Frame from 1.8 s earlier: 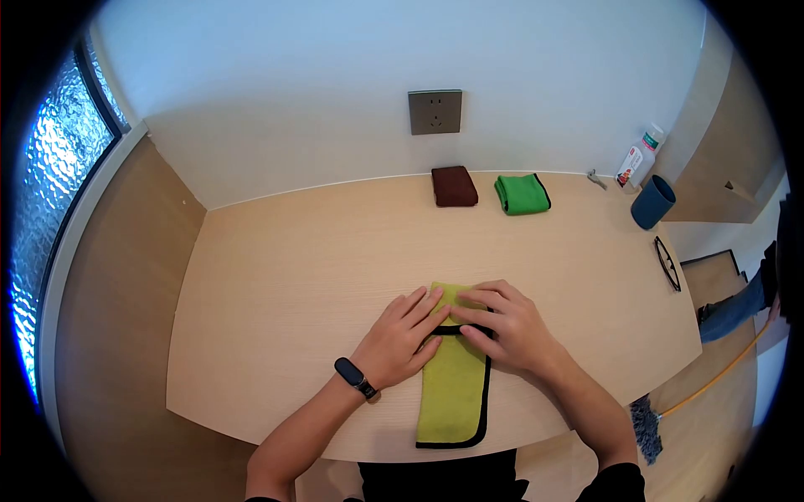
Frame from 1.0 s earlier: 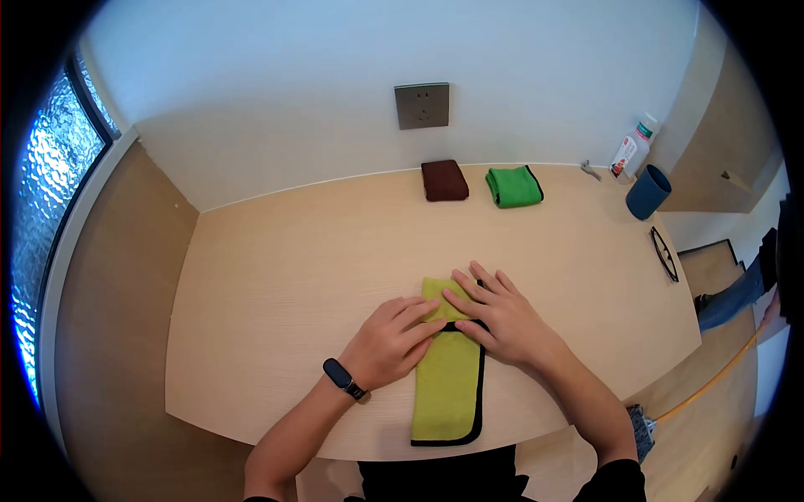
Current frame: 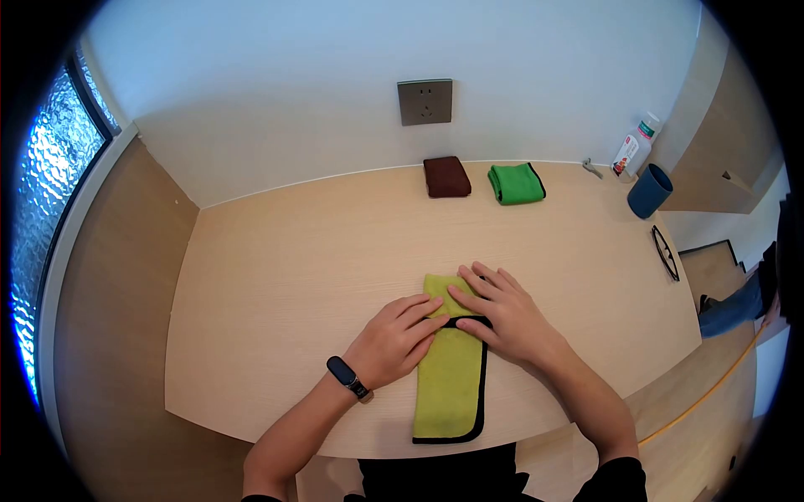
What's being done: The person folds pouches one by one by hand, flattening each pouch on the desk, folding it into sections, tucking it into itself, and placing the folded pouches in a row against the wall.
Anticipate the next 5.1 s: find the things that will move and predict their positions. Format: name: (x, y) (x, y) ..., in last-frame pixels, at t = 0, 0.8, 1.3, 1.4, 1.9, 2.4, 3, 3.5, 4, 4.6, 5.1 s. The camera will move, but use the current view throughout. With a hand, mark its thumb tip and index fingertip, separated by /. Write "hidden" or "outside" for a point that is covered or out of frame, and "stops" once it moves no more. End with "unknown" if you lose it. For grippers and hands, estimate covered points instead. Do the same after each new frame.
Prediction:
yellow-green cloth pouch with black trim: (452, 355) (453, 350) (453, 350) (453, 350) (453, 351) (454, 351) (454, 350) (453, 347) (453, 341) (452, 329) (454, 327)
left hand: (428, 336)/(444, 317) (426, 332)/(441, 313) (423, 322)/(427, 311) (424, 323)/(428, 313) (422, 327)/(426, 316) (422, 329)/(431, 301) (422, 328)/(433, 301) (422, 329)/(436, 310) (423, 329)/(439, 313) (445, 370)/(433, 358) (442, 350)/(435, 342)
right hand: (460, 324)/(454, 287) (476, 314)/(471, 297) (478, 314)/(476, 304) (479, 313)/(478, 305) (474, 319)/(471, 311) (473, 312)/(465, 289) (472, 307)/(466, 289) (448, 408)/(431, 385) (438, 419)/(418, 406) (456, 378)/(458, 340) (471, 351)/(461, 332)

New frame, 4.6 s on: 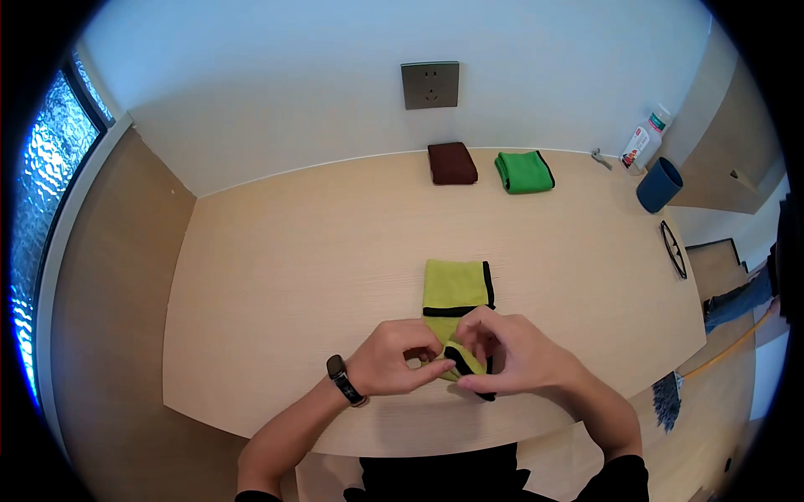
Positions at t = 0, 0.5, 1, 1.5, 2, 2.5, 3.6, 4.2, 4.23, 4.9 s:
left hand: (449, 367)/(436, 355) (445, 347)/(438, 337) (438, 344)/(428, 331) (437, 377)/(435, 332) (438, 364)/(433, 324) (437, 358)/(434, 326) (433, 343)/(432, 319) (427, 335)/(434, 304) (426, 335)/(433, 304) (429, 341)/(444, 328)
right hand: (460, 376)/(463, 337) (476, 348)/(467, 328) (468, 335)/(473, 323) (466, 333)/(471, 323) (465, 332)/(471, 323) (466, 332)/(470, 323) (479, 318)/(485, 304) (480, 310)/(482, 298) (480, 311)/(482, 298) (471, 337)/(464, 312)

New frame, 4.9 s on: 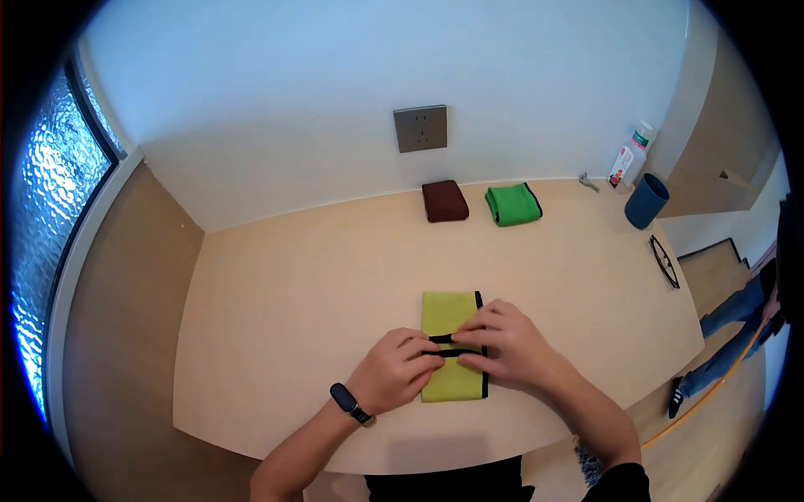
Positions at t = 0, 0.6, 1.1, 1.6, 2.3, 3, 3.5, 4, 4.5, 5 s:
yellow-green cloth pouch with black trim: (454, 346) (453, 343) (454, 339) (448, 340) (447, 330) (445, 332) (447, 337) (449, 345) (440, 360) (451, 358)
left hand: (427, 366)/(440, 353) (429, 365)/(440, 354) (426, 372)/(440, 352) (432, 359)/(435, 339) (425, 342)/(409, 309) (424, 345)/(409, 316) (421, 343)/(418, 319) (430, 356)/(424, 329) (433, 367)/(432, 339) (434, 372)/(440, 346)
right hand: (465, 361)/(457, 338) (461, 394)/(452, 379) (464, 375)/(458, 357) (473, 358)/(460, 323) (465, 323)/(463, 292) (466, 323)/(464, 294) (465, 321)/(463, 294) (464, 338)/(471, 318) (456, 362)/(455, 326) (463, 358)/(453, 336)

